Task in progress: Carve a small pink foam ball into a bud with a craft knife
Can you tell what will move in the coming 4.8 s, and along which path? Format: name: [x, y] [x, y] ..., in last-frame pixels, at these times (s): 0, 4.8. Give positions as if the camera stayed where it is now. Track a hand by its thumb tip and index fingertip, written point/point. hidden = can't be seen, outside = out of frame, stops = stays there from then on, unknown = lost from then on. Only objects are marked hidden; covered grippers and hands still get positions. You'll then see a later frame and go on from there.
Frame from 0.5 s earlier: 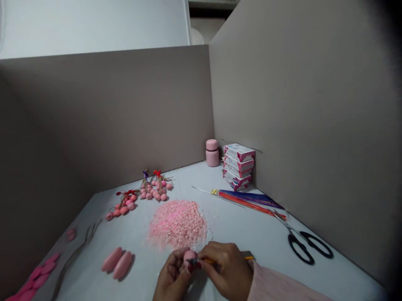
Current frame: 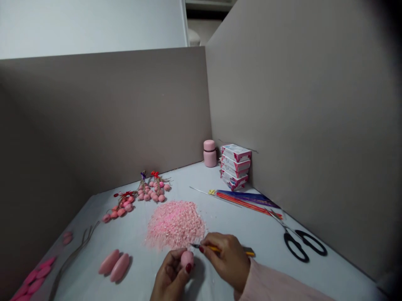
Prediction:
small pink foam ball: [187, 259] [195, 292]
yellow craft knife: [218, 249] [250, 259]
left hand: [191, 263]/[189, 256] [191, 283]/[197, 293]
right hand: [202, 247]/[202, 255] [234, 243]/[232, 236]

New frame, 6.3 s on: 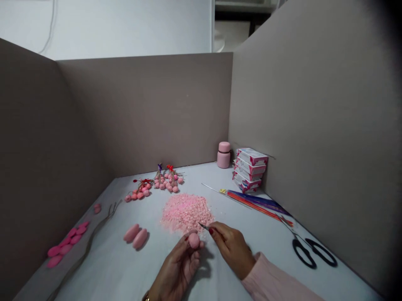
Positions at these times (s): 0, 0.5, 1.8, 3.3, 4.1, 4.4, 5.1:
yellow craft knife: [217, 233] [215, 236] [220, 246] [223, 240] [219, 246] stops
left hand: [192, 239]/[195, 235] [188, 239]/[191, 233] [196, 240]/[197, 238] [199, 242]/[201, 244] [197, 239]/[198, 237] stops
right hand: [211, 230]/[207, 237] [208, 234]/[204, 239] [208, 244]/[205, 252] [212, 235]/[210, 243] [208, 243]/[205, 252] [207, 242]/[203, 250] [209, 240]/[204, 247]

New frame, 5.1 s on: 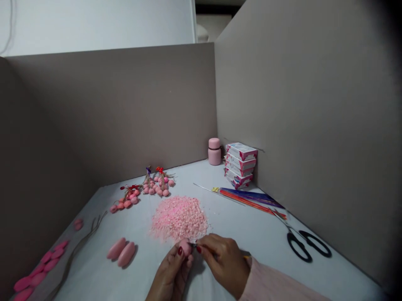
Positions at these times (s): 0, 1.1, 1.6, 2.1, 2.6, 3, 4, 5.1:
small pink foam ball: [185, 247] [186, 248] [187, 247] [187, 249] [192, 255] [187, 250] [187, 249] [193, 257]
left hand: [187, 250]/[186, 244] [187, 251]/[189, 244] [189, 251]/[190, 244] [188, 252]/[190, 247] [189, 254]/[193, 256] [189, 251]/[191, 249] [188, 251]/[193, 248] [194, 259]/[196, 255]
right hand: [201, 247]/[196, 255] [200, 252]/[195, 260] [201, 249]/[196, 259] [200, 254]/[195, 262] [205, 241]/[203, 251] [199, 254]/[196, 263] [200, 251]/[196, 259] [206, 241]/[203, 250]

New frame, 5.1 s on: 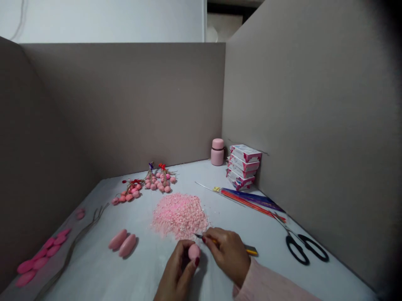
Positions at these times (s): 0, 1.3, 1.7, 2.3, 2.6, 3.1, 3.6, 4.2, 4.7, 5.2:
small pink foam ball: [194, 252] [187, 246] [189, 245] [189, 248] [190, 247] [189, 245] [191, 247] [189, 244] [188, 245] [191, 246]
yellow craft knife: [220, 243] [216, 250] [214, 252] [214, 252] [214, 252] [214, 254] [218, 246] [221, 244] [216, 251] [219, 246]
left hand: [195, 254]/[196, 250] [189, 247]/[190, 240] [191, 247]/[191, 241] [192, 248]/[192, 240] [196, 249]/[194, 245] [190, 248]/[192, 242] [194, 250]/[195, 247] [191, 247]/[193, 244] [190, 247]/[189, 237] [193, 246]/[194, 243]
right hand: [206, 238]/[203, 246] [202, 247]/[199, 254] [201, 249]/[197, 256] [201, 250]/[198, 256] [201, 250]/[198, 258] [201, 251]/[196, 258] [205, 241]/[203, 250] [206, 237]/[205, 245] [202, 247]/[198, 254] [205, 241]/[202, 248]

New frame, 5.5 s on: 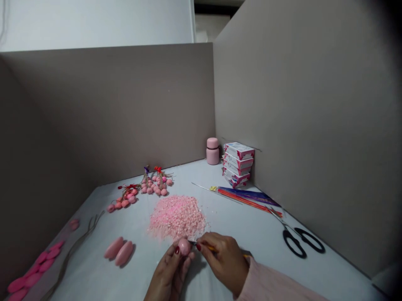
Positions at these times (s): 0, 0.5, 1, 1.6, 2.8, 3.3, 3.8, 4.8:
right hand: [201, 244]/[197, 252] [199, 250]/[195, 258] [201, 245]/[198, 253] [200, 247]/[197, 255] [199, 253]/[196, 261] [202, 244]/[199, 251] [199, 253]/[196, 260] [199, 254]/[195, 262]

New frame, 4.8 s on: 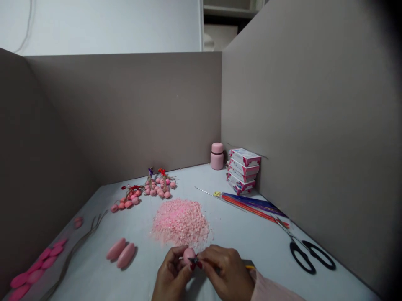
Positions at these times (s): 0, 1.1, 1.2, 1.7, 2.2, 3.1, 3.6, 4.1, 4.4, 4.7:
yellow craft knife: [215, 264] [217, 262] [216, 263] [218, 261] [219, 258] [217, 262] [221, 254] [216, 262] [217, 260] [216, 263]
left hand: [193, 259]/[189, 252] [193, 260]/[190, 252] [193, 260]/[190, 251] [189, 256]/[187, 246] [190, 257]/[192, 250] [190, 258]/[192, 250] [188, 256]/[187, 242] [196, 258]/[192, 254] [194, 257]/[191, 253] [194, 258]/[192, 257]
right hand: [202, 262]/[198, 269] [202, 256]/[199, 265] [201, 259]/[198, 269] [204, 254]/[200, 261] [204, 252]/[201, 260] [202, 256]/[199, 266] [206, 247]/[203, 256] [203, 257]/[200, 266] [204, 254]/[201, 262] [203, 260]/[200, 268]

